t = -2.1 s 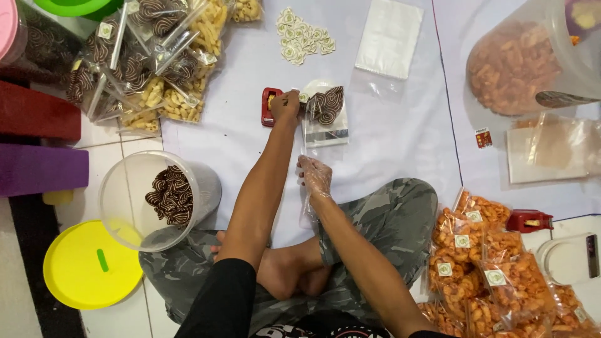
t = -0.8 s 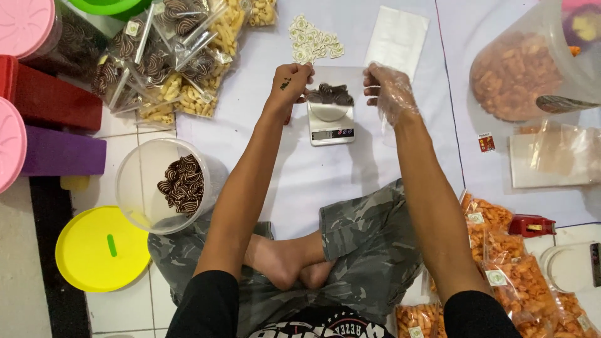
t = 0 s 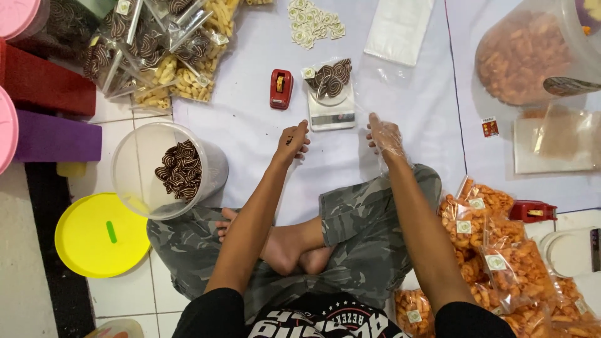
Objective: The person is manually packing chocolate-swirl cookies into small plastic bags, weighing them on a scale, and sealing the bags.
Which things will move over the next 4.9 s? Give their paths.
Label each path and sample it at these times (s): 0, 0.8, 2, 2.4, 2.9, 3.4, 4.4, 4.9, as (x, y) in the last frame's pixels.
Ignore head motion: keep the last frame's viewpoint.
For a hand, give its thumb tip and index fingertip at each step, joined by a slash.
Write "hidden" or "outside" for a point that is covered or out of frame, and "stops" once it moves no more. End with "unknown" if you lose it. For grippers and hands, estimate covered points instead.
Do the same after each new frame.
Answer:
clear plastic bag of chocolate-swirl cookies: (330, 81) (330, 81) (285, 155) (255, 180) (253, 192) (238, 205) (235, 212) (234, 196)
left hand: (306, 123)/(306, 133) (322, 135)/(315, 132) (242, 127)/(252, 137) (234, 187)/(268, 174) (241, 197)/(250, 177) (229, 218)/(235, 195) (216, 203)/(211, 173) (252, 232)/(250, 237)
right hand: (372, 116)/(370, 129) (345, 130)/(343, 106) (288, 152)/(297, 150) (243, 191)/(262, 184) (285, 180)/(295, 167) (270, 207)/(266, 205) (228, 217)/(220, 151) (248, 210)/(240, 157)

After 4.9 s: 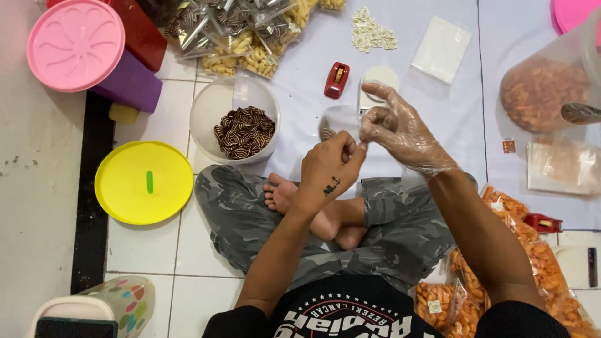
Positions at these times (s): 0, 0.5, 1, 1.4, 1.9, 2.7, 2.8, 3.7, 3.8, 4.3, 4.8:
clear plastic bag of chocolate-swirl cookies: (338, 127) (357, 133) (331, 129) (321, 143) (300, 151) (218, 182) (202, 193) (377, 60) (378, 72) (378, 84) (378, 84)
chocolate-swirl cookie: hidden hidden hidden hidden hidden (249, 98) (241, 112) hidden hidden hidden hidden
left hand: (362, 149)/(353, 158) (341, 124)/(343, 143) (317, 158)/(320, 159) (322, 149)/(328, 126) (308, 159)/(307, 143) (198, 186)/(212, 170) (179, 197)/(205, 186) (301, 156)/(306, 150) (293, 160)/(302, 153) (284, 157)/(293, 152) (287, 157)/(295, 152)
right hand: (363, 129)/(365, 85) (375, 120)/(375, 112) (348, 122)/(332, 107) (365, 116)/(345, 112) (314, 149)/(308, 135) (252, 92)/(255, 94) (240, 103)/(247, 106) (392, 69)/(391, 66) (390, 79)/(395, 80) (385, 133)/(397, 102) (388, 138)/(399, 110)

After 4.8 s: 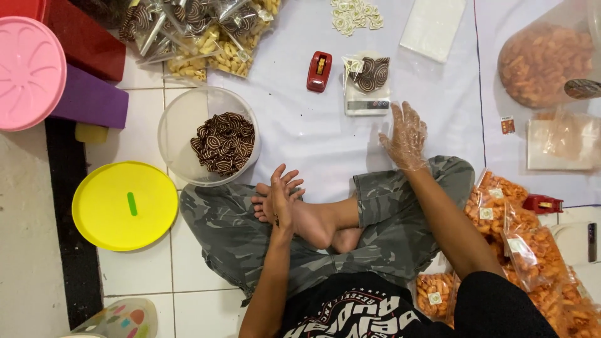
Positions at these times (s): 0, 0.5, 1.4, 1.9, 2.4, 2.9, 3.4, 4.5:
clear plastic bag of chocolate-swirl cookies: (368, 76) (369, 75) (218, 206) (115, 230) (151, 209) (215, 179) (233, 190) (338, 171)
chocolate-swirl cookie: hidden hidden hidden hidden (199, 128) (264, 147) (280, 160) hidden
left hand: (273, 177)/(282, 164) (278, 175)/(288, 166) (221, 201)/(227, 182) (100, 243)/(122, 208) (128, 221)/(148, 192) (187, 195)/(203, 168) (194, 196)/(225, 167) (340, 169)/(363, 161)
right hand: (383, 136)/(394, 105) (384, 111)/(380, 105) (252, 106)/(242, 97) (237, 120)/(242, 122) (203, 130)/(215, 122) (286, 145)/(277, 135) (291, 161)/(286, 150) (417, 154)/(384, 108)

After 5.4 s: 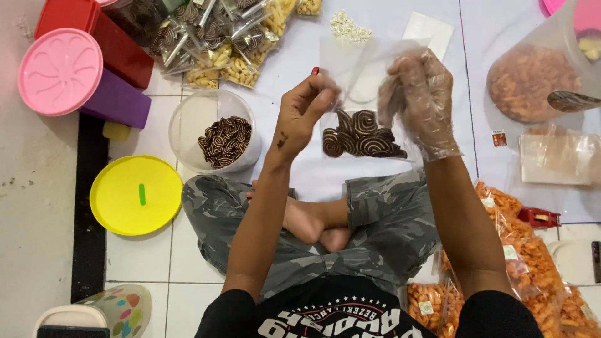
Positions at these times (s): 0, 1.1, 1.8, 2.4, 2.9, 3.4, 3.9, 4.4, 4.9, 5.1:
clear plastic bag of chocolate-swirl cookies: (364, 127) (339, 123) (320, 129) (302, 128) (311, 133) (303, 130) (294, 135) (302, 130) stops
left hand: (326, 97)/(338, 86) (326, 118)/(329, 114) (281, 96)/(296, 91) (257, 102)/(274, 94) (276, 121)/(275, 111) (263, 125)/(274, 113) (263, 105)/(267, 96) (266, 119)/(265, 113) (271, 116)/(267, 101) (266, 114)/(264, 99)
right hand: (402, 61)/(390, 72) (361, 130)/(360, 96) (372, 94)/(368, 95) (350, 99)/(356, 87) (367, 110)/(372, 98) (365, 123)/(363, 98) (339, 108)/(346, 94) (360, 111)/(358, 99) (357, 102)/(364, 87) (362, 101)/(367, 86)

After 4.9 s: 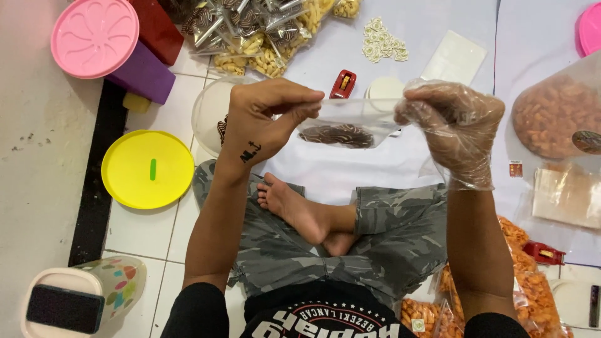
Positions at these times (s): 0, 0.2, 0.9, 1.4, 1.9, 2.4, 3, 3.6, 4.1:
left hand: (318, 111)/(319, 96) (313, 109)/(316, 93) (319, 104)/(323, 85) (316, 93)/(326, 86) (322, 105)/(329, 89) (321, 91)/(332, 85) (318, 103)/(326, 88) (319, 105)/(320, 85) (306, 118)/(317, 102)
right hand: (403, 110)/(412, 97) (410, 110)/(419, 96) (396, 114)/(406, 92) (406, 101)/(412, 98) (403, 113)/(409, 105) (400, 98)/(405, 94) (394, 112)/(400, 102) (395, 109)/(404, 99) (391, 124)/(396, 107)

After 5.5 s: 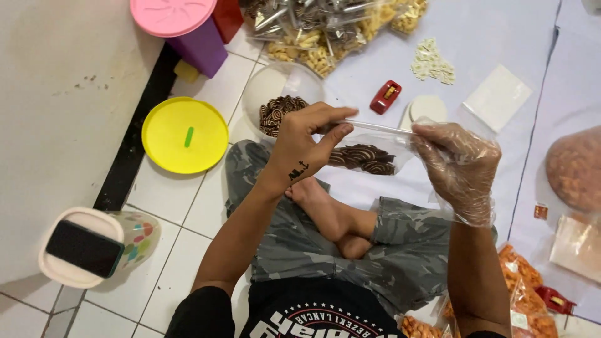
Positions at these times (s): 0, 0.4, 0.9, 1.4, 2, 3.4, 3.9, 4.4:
clear plastic bag of chocolate-swirl cookies: (364, 153) (407, 155) (434, 154) (425, 152) (428, 154) (420, 156) (433, 153) (418, 158)
left hand: (350, 133)/(355, 109) (386, 130)/(405, 113) (407, 135)/(431, 125) (411, 124)/(423, 112) (408, 127)/(427, 107) (412, 117)/(423, 115) (428, 124)/(435, 127) (401, 129)/(403, 133)
right hand: (411, 141)/(419, 127) (457, 151)/(471, 137) (478, 165)/(493, 149) (473, 152)/(487, 139) (476, 161)/(487, 147) (475, 147)/(481, 143) (447, 135)/(439, 129) (444, 145)/(436, 143)

